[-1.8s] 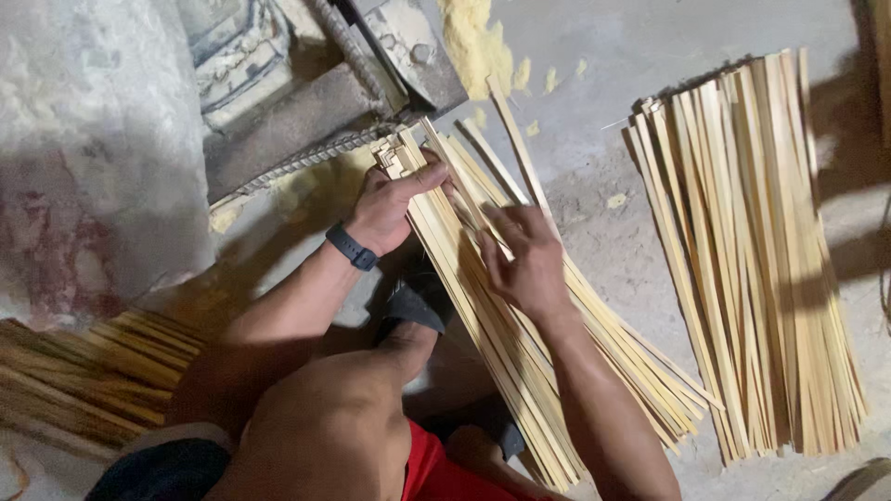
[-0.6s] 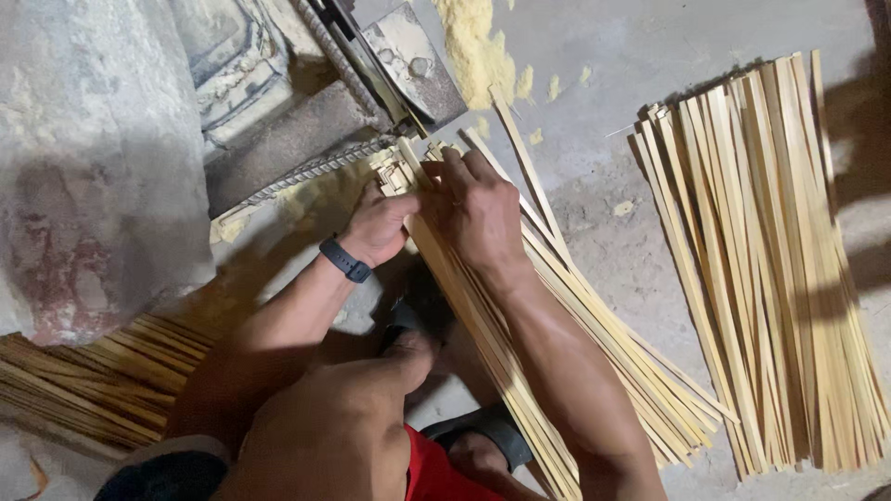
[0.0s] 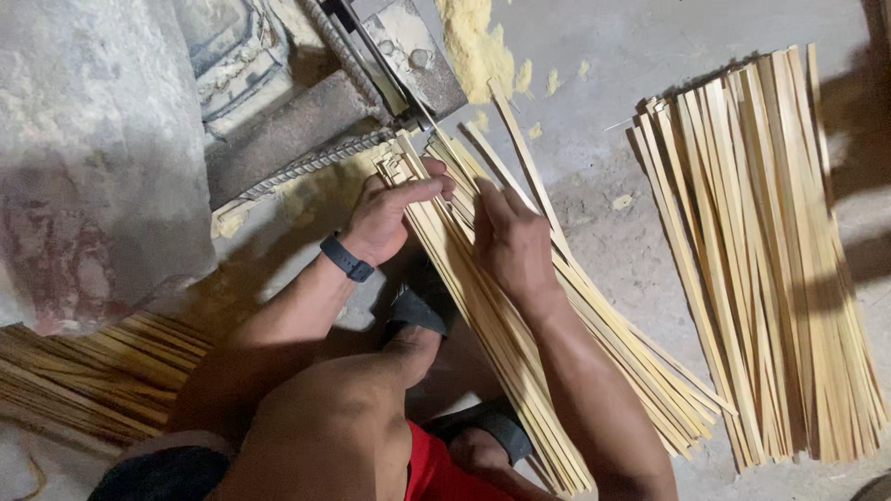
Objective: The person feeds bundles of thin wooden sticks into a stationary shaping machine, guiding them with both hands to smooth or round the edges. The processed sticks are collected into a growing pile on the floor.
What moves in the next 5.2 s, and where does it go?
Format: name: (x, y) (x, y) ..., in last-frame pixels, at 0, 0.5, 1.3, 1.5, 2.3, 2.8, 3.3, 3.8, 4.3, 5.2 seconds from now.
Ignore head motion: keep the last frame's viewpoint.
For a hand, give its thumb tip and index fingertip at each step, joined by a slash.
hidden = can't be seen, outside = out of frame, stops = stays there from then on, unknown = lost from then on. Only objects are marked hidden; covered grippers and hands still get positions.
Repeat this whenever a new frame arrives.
right hand: (482, 202)/(477, 180) (479, 206)/(470, 173) (453, 171)/(448, 166) (443, 175)/(440, 150) (473, 194)/(464, 173) (470, 191)/(464, 166) (498, 231)/(508, 200) (448, 182)/(443, 163) (489, 224)/(487, 199) (477, 214)/(474, 199)

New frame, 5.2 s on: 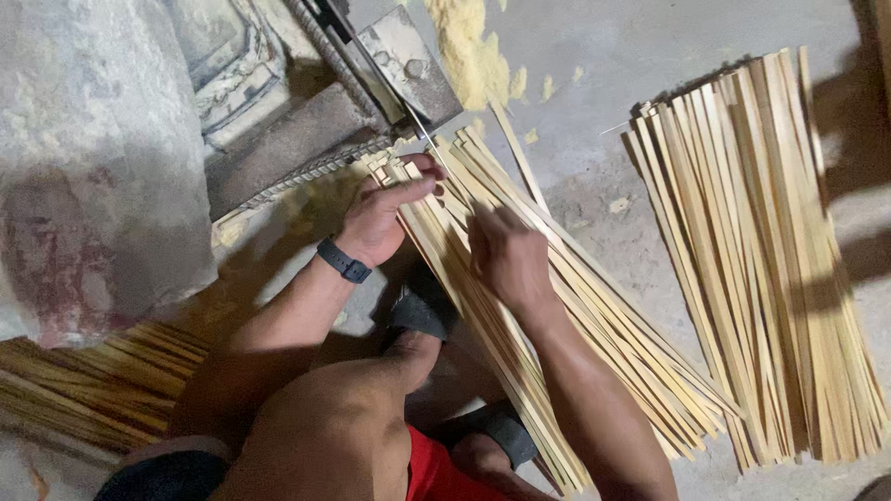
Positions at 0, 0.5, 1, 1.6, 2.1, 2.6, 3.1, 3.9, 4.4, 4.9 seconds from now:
left hand: (424, 187)/(425, 170) (424, 187)/(424, 172) (418, 201)/(421, 181) (421, 204)/(425, 178) (424, 190)/(417, 176) (416, 206)/(414, 180) (428, 185)/(433, 182) (425, 199)/(425, 195) (423, 204)/(428, 175) (431, 197)/(430, 180)
right hand: (474, 220)/(470, 205) (483, 233)/(492, 200) (438, 185)/(440, 160) (470, 203)/(470, 192) (479, 231)/(487, 200) (457, 188)/(452, 181) (455, 250)/(465, 222) (466, 252)/(466, 228) (458, 190)/(455, 166) (474, 248)/(469, 223)

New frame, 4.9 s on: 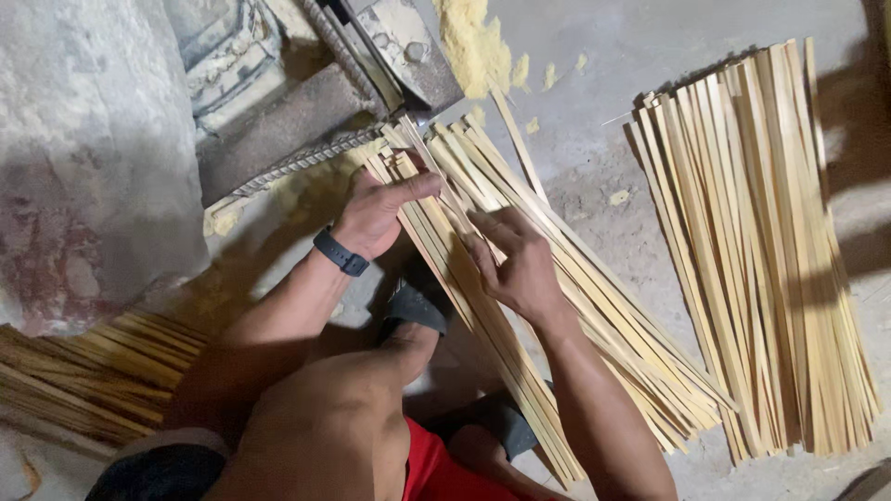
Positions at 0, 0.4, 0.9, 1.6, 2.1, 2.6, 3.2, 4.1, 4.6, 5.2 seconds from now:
left hand: (431, 185)/(430, 167) (419, 201)/(426, 164) (429, 182)/(429, 171) (416, 180)/(420, 165) (415, 176)/(417, 155) (421, 187)/(426, 158) (426, 178)/(432, 157) (419, 173)/(426, 156) (417, 176)/(420, 156) (422, 206)/(427, 174)
right hand: (474, 238)/(470, 212) (436, 173)/(448, 141) (474, 234)/(472, 225) (481, 207)/(477, 198) (443, 170)/(442, 151) (456, 174)/(455, 161) (480, 203)/(480, 194) (480, 216)/(477, 202) (430, 179)/(436, 142) (445, 171)/(449, 170)

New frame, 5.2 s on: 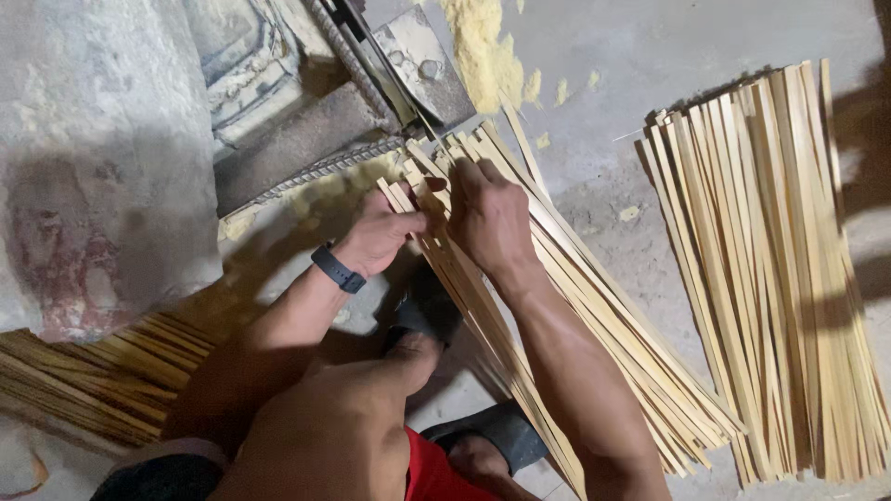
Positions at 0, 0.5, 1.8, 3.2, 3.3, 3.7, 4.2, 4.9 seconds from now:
bundle of thin bamboo sticks: (482, 331) (486, 330) (482, 322) (488, 333) (487, 333) (478, 315) (491, 314) hidden
left hand: (430, 219)/(436, 187) (447, 202)/(452, 186) (430, 191)/(430, 166) (436, 226)/(451, 208) (440, 222)/(451, 210) (450, 191)/(447, 189) (432, 203)/(444, 195) (436, 184)/(440, 184)
right hand: (454, 185)/(458, 184) (478, 252)/(475, 225) (445, 191)/(447, 142) (464, 188)/(463, 170) (432, 189)/(456, 172) (475, 261)/(485, 232) (441, 188)/(457, 182) (451, 195)/(454, 179)

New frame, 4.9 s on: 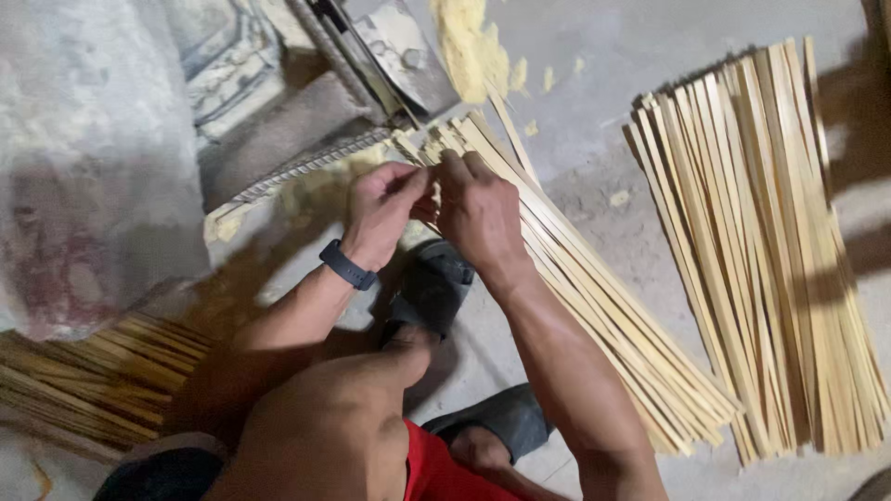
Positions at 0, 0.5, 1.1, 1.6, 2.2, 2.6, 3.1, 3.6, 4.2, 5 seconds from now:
large bundle of thin bamboo sticks: (574, 287) (572, 288) (539, 292) (542, 309) outside outside (832, 267) (573, 254) (495, 290) (459, 273)
left hand: (425, 174)/(430, 175) (566, 323)/(635, 244) (517, 303)/(555, 282) (536, 298)/(548, 296) (728, 347)/(852, 280) (716, 241)/(766, 183) (660, 330)/(722, 260) unknown
right hand: (440, 184)/(442, 169) (494, 331)/(517, 312) (563, 352)/(551, 352) (610, 358)/(589, 342) outside (781, 321)/outside (703, 291)/(727, 276) (619, 407)/(644, 381) (504, 264)/(511, 240) (512, 231)/(501, 207)

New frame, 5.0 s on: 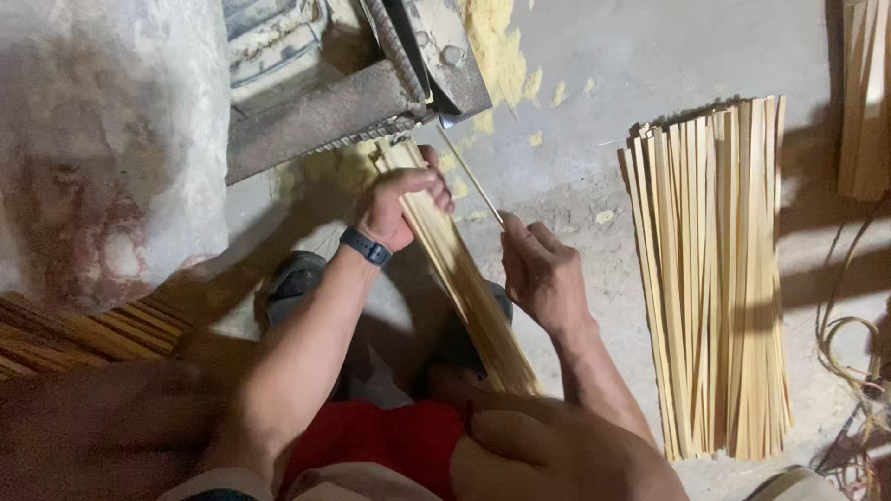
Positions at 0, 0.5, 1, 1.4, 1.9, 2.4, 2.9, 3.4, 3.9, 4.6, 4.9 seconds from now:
left hand: (427, 176)/(437, 159) (429, 188)/(438, 171) (447, 181)/(453, 174) (436, 189)/(441, 172) (448, 178)/(451, 167) (432, 188)/(445, 176) (442, 179)/(449, 171) (438, 183)/(441, 171) (456, 178)/(457, 171) (441, 182)/(443, 174) (444, 183)/(448, 173)
right hand: (511, 237)/(504, 213) (457, 173)/(462, 150) (489, 235)/(489, 211) (475, 179)/(471, 169) (486, 228)/(491, 205) (488, 192)/(481, 181) (491, 213)/(498, 188) (471, 175)/(465, 152) (485, 235)/(490, 202) (493, 206)/(486, 180) (495, 217)/(489, 197)

